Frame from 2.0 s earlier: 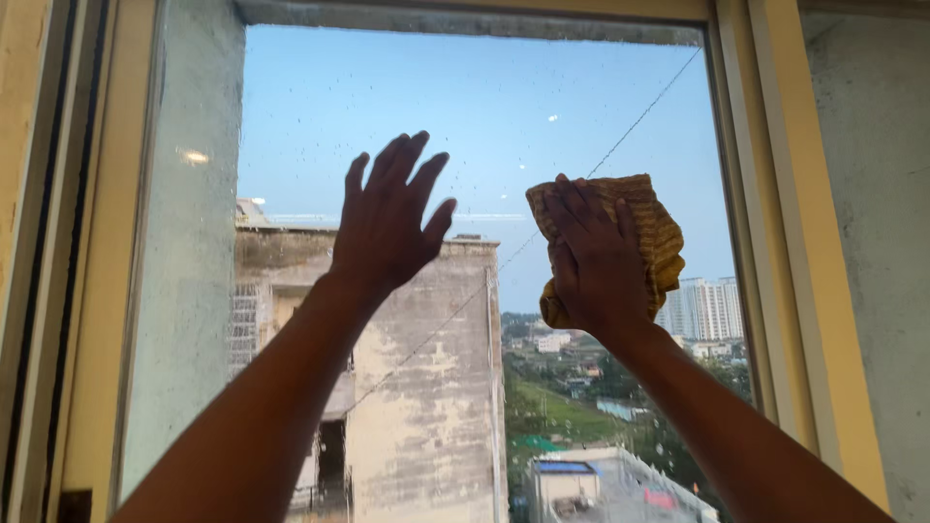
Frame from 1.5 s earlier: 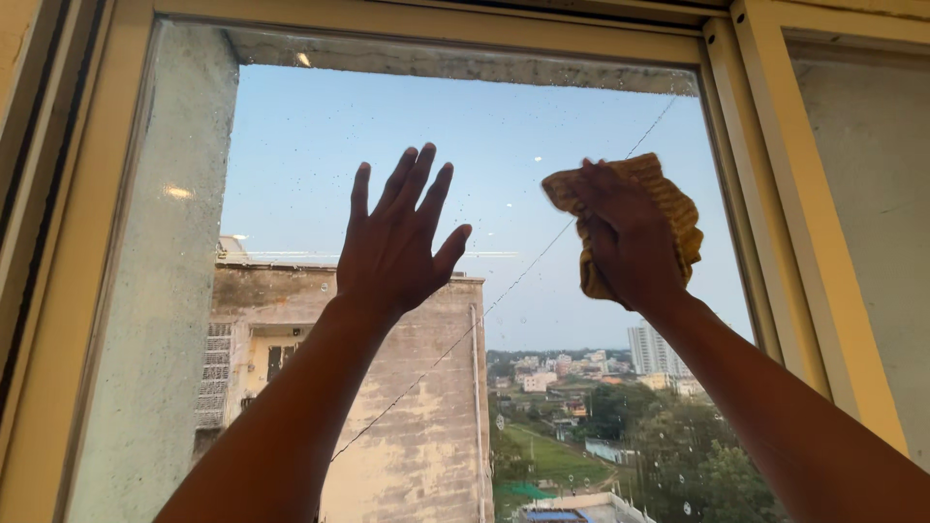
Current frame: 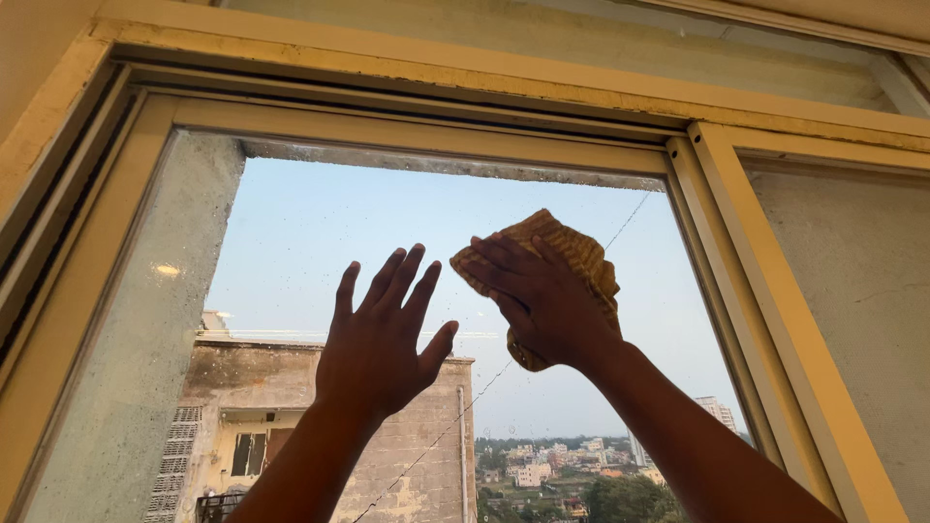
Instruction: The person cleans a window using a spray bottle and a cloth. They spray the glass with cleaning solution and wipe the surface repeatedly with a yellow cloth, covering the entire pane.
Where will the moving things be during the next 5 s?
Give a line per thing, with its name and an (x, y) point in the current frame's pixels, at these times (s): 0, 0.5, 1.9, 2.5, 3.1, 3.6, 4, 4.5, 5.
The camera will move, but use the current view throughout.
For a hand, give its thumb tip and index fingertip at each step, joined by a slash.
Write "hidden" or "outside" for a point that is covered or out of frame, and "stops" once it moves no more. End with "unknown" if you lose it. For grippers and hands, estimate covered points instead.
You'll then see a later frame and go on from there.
yellow striped cloth: (543, 285) (558, 261) (589, 262) (609, 254) (610, 259) (614, 263) (616, 275) (618, 268) (628, 254)
left hand: (449, 325)/(428, 263) (447, 288)/(427, 242) (481, 279)/(458, 225) stops
right hand: (496, 293)/(465, 262) (517, 261)/(495, 230) (544, 256)/(530, 221) (563, 238)/(554, 209) (564, 242)/(560, 206) (567, 250)/(564, 213) (574, 265)/(565, 225) (577, 254)/(568, 217) (583, 236)/(577, 201)

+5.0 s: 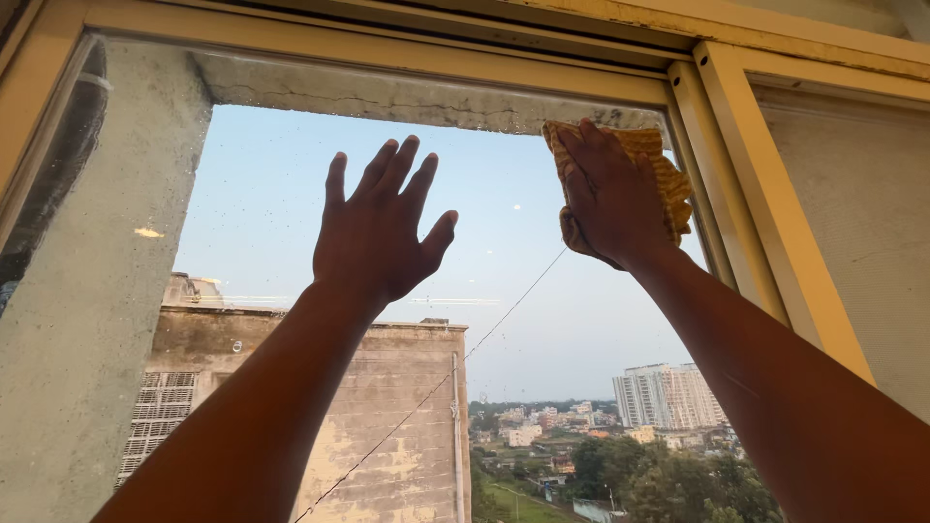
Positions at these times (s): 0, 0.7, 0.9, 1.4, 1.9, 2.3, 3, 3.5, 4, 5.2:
yellow striped cloth: (619, 192) (636, 174) (638, 171) (632, 157) (607, 163) (599, 189) (646, 182) (627, 165) (597, 160) (601, 203)
right hand: (569, 172)/(563, 133) (584, 158)/(581, 117) (586, 146)/(589, 110) (572, 129)/(587, 93) (545, 146)/(553, 102) (544, 170)/(536, 135) (596, 166)/(593, 128) (572, 143)/(578, 107) (541, 139)/(545, 96) (547, 212)/(533, 160)

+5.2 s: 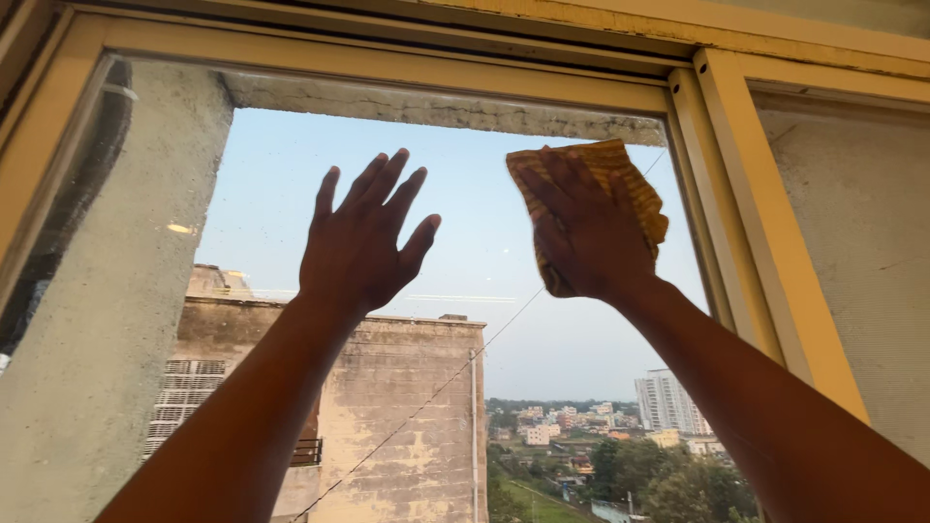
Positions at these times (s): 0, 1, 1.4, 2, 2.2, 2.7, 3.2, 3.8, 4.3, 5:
yellow striped cloth: (589, 214) (552, 163) (527, 167) (503, 179) (492, 189) (469, 222) (501, 212) (448, 188) (459, 236) (479, 187)
left hand: (432, 220)/(415, 169) (433, 220)/(398, 165) (432, 227)/(406, 168) (347, 201)/(315, 152) (346, 201)/(315, 154) (344, 202)/(316, 159) (345, 202)/(317, 159) (333, 207)/(320, 159) stops
right hand: (535, 222)/(523, 171) (492, 153)/(497, 106) (465, 160)/(466, 109) (440, 178)/(438, 125) (430, 186)/(428, 134) (410, 231)/(394, 175) (438, 194)/(443, 148) (380, 171)/(382, 125) (404, 242)/(392, 193) (416, 169)/(416, 122)

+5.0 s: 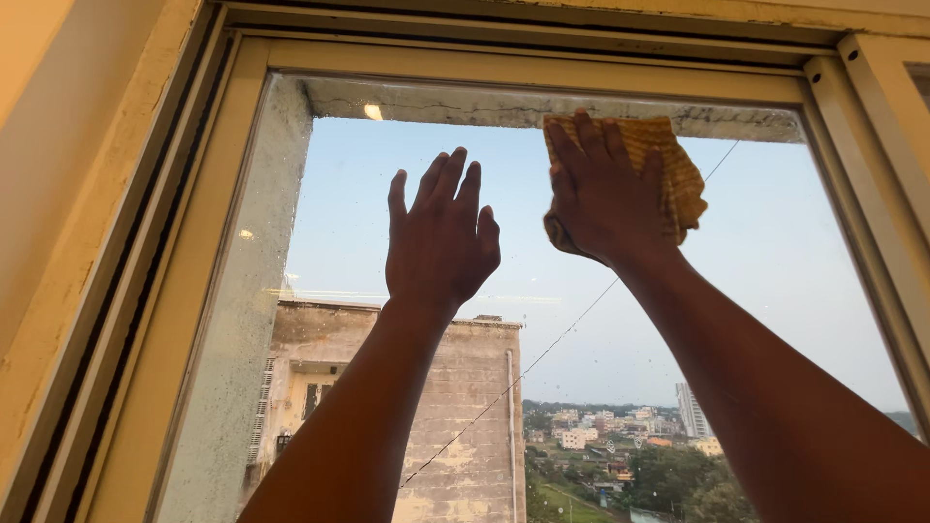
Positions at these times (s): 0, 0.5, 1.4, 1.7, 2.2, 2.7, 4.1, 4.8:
yellow striped cloth: (622, 187) (593, 212) (602, 197) (587, 243) (647, 219) (586, 193) (577, 190) (511, 273)
left hand: (485, 214)/(469, 165) (484, 213)/(471, 165) (483, 215)/(466, 166) (482, 218)/(464, 169) (485, 217)/(468, 168) (488, 216)/(470, 167) (412, 208)/(390, 163) (393, 214)/(382, 182)
right hand: (558, 172)/(555, 125) (528, 218)/(514, 168) (537, 192)/(534, 138) (531, 249)/(513, 196) (590, 204)/(587, 156) (523, 183)/(517, 131) (510, 182)/(504, 133) (446, 285)/(416, 231)

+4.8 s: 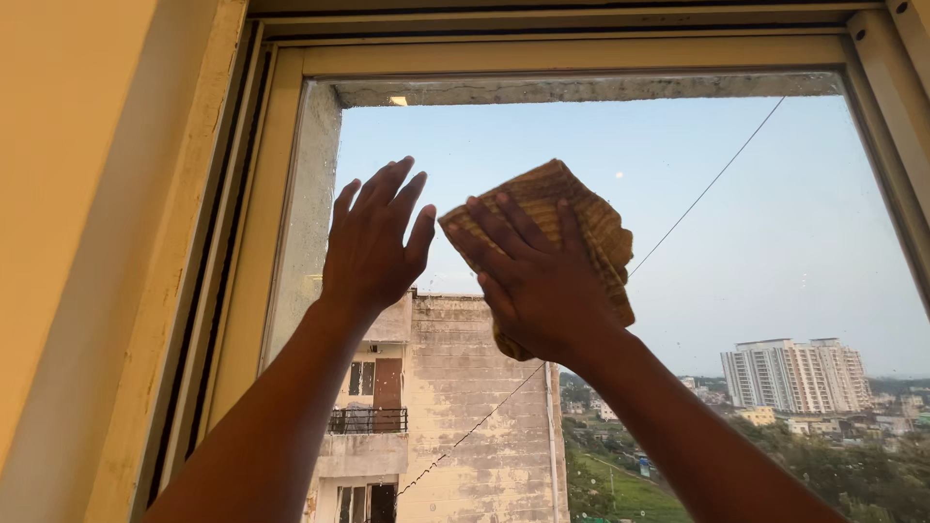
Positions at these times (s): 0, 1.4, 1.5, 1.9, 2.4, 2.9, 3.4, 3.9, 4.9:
yellow striped cloth: (541, 259) (609, 145) (600, 142) (569, 134) (471, 137) (440, 146) (427, 184) (436, 239) (625, 262)
left hand: (427, 208)/(415, 178) (368, 189)/(349, 151) (369, 191)/(350, 151) (369, 190)/(348, 150) (369, 191)/(349, 152) (363, 193)/(346, 152) (346, 190)/(335, 148) (349, 212)/(342, 171) (487, 238)/(472, 188)
right hand: (480, 272)/(450, 223) (538, 132)/(546, 83) (529, 126)/(537, 77) (492, 119)/(509, 71) (398, 135)/(400, 88) (373, 151)/(367, 101) (361, 189)/(352, 142) (370, 242)/(358, 185) (566, 269)/(552, 213)

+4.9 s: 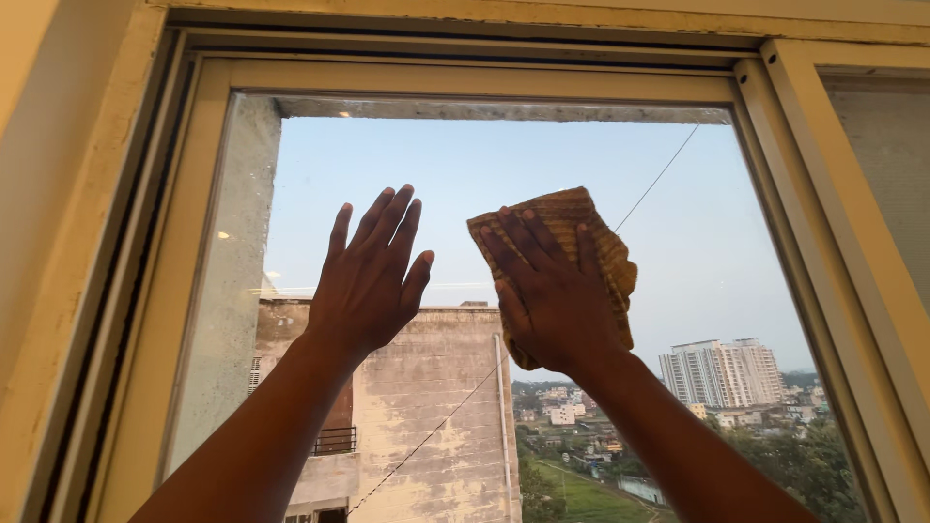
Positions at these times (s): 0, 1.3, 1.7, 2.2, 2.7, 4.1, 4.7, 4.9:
yellow striped cloth: (555, 276) (747, 282) (750, 289) (751, 307) (704, 341) (475, 382) (365, 405) (331, 409)
left hand: (425, 254)/(410, 204) (440, 266)/(414, 211) (436, 265)/(408, 213) (422, 265)/(396, 214) (330, 280)/(310, 235) (244, 293)/(242, 247) (185, 241)/(187, 184) (195, 246)/(196, 193)
right hand: (502, 284)/(488, 229) (704, 292)/(689, 239) (702, 289)/(695, 238) (712, 303)/(701, 244) (657, 334)/(646, 279) (424, 371)/(418, 307) (305, 408)/(291, 333) (268, 416)/(246, 344)

